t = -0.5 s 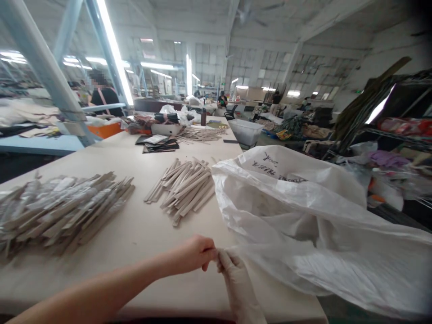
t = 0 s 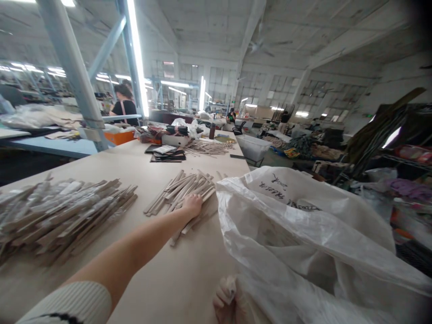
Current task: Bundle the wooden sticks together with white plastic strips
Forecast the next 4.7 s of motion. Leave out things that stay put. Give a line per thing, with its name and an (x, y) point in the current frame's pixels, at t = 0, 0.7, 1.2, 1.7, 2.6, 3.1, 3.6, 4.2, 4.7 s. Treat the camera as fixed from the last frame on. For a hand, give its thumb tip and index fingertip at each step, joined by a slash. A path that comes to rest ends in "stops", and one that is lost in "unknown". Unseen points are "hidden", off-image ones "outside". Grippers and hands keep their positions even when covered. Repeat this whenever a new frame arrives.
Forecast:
handful of flat wooden sticks: (192, 198) (169, 210) (150, 317) (160, 311) (159, 287) (169, 270) (235, 312) (234, 301) outside
plastic-wrapped stick bundle: hidden hidden hidden hidden (185, 293) (197, 278) stops
left hand: (204, 204)/(203, 198) (168, 225)/(166, 222) (165, 320)/(161, 315) outside/(169, 316) (180, 291)/(175, 288) (180, 281)/(171, 283) (251, 310)/(245, 306) (233, 322)/(228, 313) outside
right hand: (234, 281)/(231, 295) (231, 280)/(228, 294) (234, 279)/(231, 285) (190, 302)/(189, 319) (214, 300)/(199, 296) (304, 238)/(302, 231) (262, 318)/(257, 308) outside (259, 307)/(251, 315)

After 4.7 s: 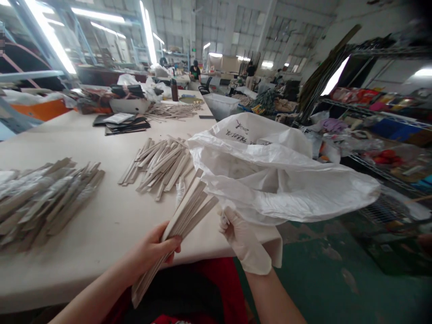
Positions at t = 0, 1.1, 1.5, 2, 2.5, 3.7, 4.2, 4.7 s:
handful of flat wooden sticks: (173, 234) (171, 229) (170, 233) (167, 227) (167, 226) (179, 204) (189, 202) (199, 199)
plastic-wrapped stick bundle: hidden hidden hidden (183, 225) (185, 224) (205, 210) stops
left hand: (183, 237)/(181, 239) (171, 246)/(170, 247) (169, 248)/(165, 253) (174, 238)/(172, 242) (174, 236)/(172, 241) (187, 214)/(183, 221) unknown
right hand: (227, 209)/(223, 217) (216, 211)/(214, 209) (203, 217)/(205, 216) (187, 227)/(185, 234) (195, 217)/(188, 240) (239, 170)/(237, 172) (231, 157)/(234, 164) (207, 213)/(211, 223)

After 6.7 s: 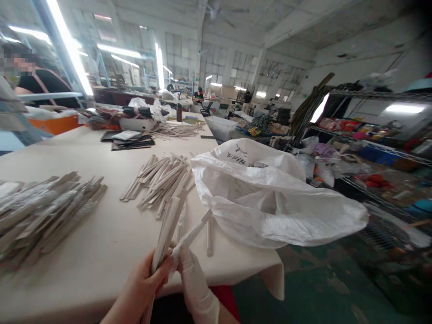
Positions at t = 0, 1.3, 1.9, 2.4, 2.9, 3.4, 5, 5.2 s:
handful of flat wooden sticks: (163, 248) (199, 225) (193, 204) (163, 263) (167, 257) (167, 245) (162, 242) (173, 239)
plastic-wrapped stick bundle: (189, 238) hidden hidden (187, 215) stops
white plastic strip: hidden (210, 265) (193, 259) (225, 230) (218, 226) (192, 240) (177, 236) (182, 216)
left hand: (171, 260)/(168, 264) (208, 236)/(204, 231) (199, 218)/(197, 215) (165, 277)/(158, 282) (170, 272)/(160, 281) (170, 257)/(165, 263) (173, 247)/(169, 261) (183, 229)/(184, 232)
right hand: (178, 241)/(165, 250) (213, 229)/(212, 236) (181, 286)/(187, 291) (230, 213)/(221, 223) (215, 219)/(212, 228) (193, 241)/(184, 260) (190, 229)/(184, 234) (235, 195)/(233, 192)

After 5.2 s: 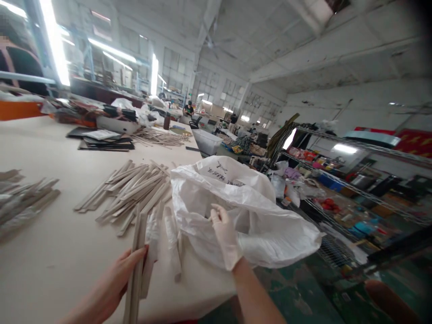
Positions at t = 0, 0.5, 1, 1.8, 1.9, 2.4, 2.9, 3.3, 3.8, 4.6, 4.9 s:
handful of flat wooden sticks: (137, 263) (149, 251) (171, 249) (164, 258) (163, 259) (170, 264) (175, 242) (177, 233) (141, 287) (139, 287) (139, 291)
white plastic strip: hidden hidden (182, 259) (164, 288) (160, 295) (154, 309) (154, 321) (157, 294) (191, 259) (184, 255) (195, 250)
left hand: (151, 250)/(152, 253) (165, 252)/(159, 264) (182, 259)/(178, 256) (173, 261)/(171, 270) (175, 264)/(172, 265) (174, 289)/(165, 285) (178, 258)/(170, 262) (180, 245)/(173, 251) (144, 299)/(133, 317) (135, 300)/(122, 314) (137, 307)/outside
right hand: (213, 213)/(211, 209) (211, 220)/(210, 221) (195, 277)/(183, 286) (179, 259)/(179, 276) (174, 265)/(178, 281) (168, 306)/(178, 308) (160, 289)/(153, 290) outside (193, 256)/(189, 262) (185, 261)/(182, 257) (193, 251)/(190, 263)

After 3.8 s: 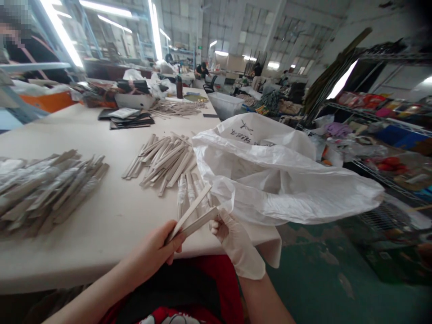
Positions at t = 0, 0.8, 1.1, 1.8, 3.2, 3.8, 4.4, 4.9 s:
handful of flat wooden sticks: (181, 229) (179, 230) (179, 232) (185, 231) (172, 250) (171, 250) (175, 242) (175, 251)
white plastic strip: (219, 212) (213, 208) (223, 204) (203, 225) (199, 224) (200, 223) (195, 227) (212, 221)
left hand: (185, 238)/(179, 248) (178, 238)/(171, 246) (180, 242)/(171, 252) (191, 236)/(188, 247) (177, 254)/(174, 266) (177, 257)/(172, 270) (178, 248)/(179, 234) (181, 259)/(178, 271)
right hand: (221, 209)/(218, 214) (214, 213)/(211, 211) (221, 205)/(219, 215) (202, 222)/(202, 233) (204, 220)/(212, 232) (205, 215)/(202, 211) (197, 220)/(197, 222) (216, 214)/(208, 210)

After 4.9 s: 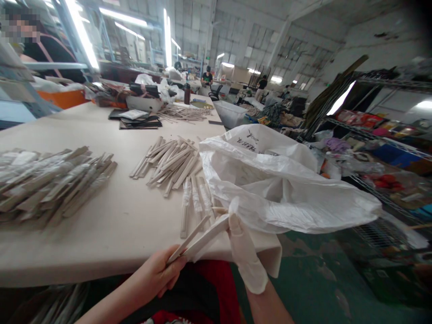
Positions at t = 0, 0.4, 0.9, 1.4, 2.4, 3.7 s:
handful of flat wooden sticks: (184, 250) (183, 254) (183, 256) (184, 249) (168, 223) (91, 198)
plastic-wrapped stick bundle: (186, 203) (186, 203) (186, 203) (186, 203) (167, 224) (91, 198)
plastic-wrapped stick bundle: (205, 196) (205, 196) (205, 196) (205, 196) (169, 222) (91, 198)
plastic-wrapped stick bundle: (196, 199) (196, 199) (196, 199) (196, 199) (169, 222) (92, 198)
white plastic strip: (219, 223) (235, 214) (218, 230) (195, 246) hidden hidden
left hand: (189, 258)/(185, 271) (188, 263)/(190, 249) (191, 267)/(183, 274) (189, 257)/(185, 266) (181, 217)/(182, 210) (105, 191)/(106, 195)
right hand: (224, 217)/(215, 213) (228, 212)/(232, 197) (228, 228)/(214, 235) (211, 234)/(190, 237) (169, 227)/(170, 218) (181, 213)/(177, 211)

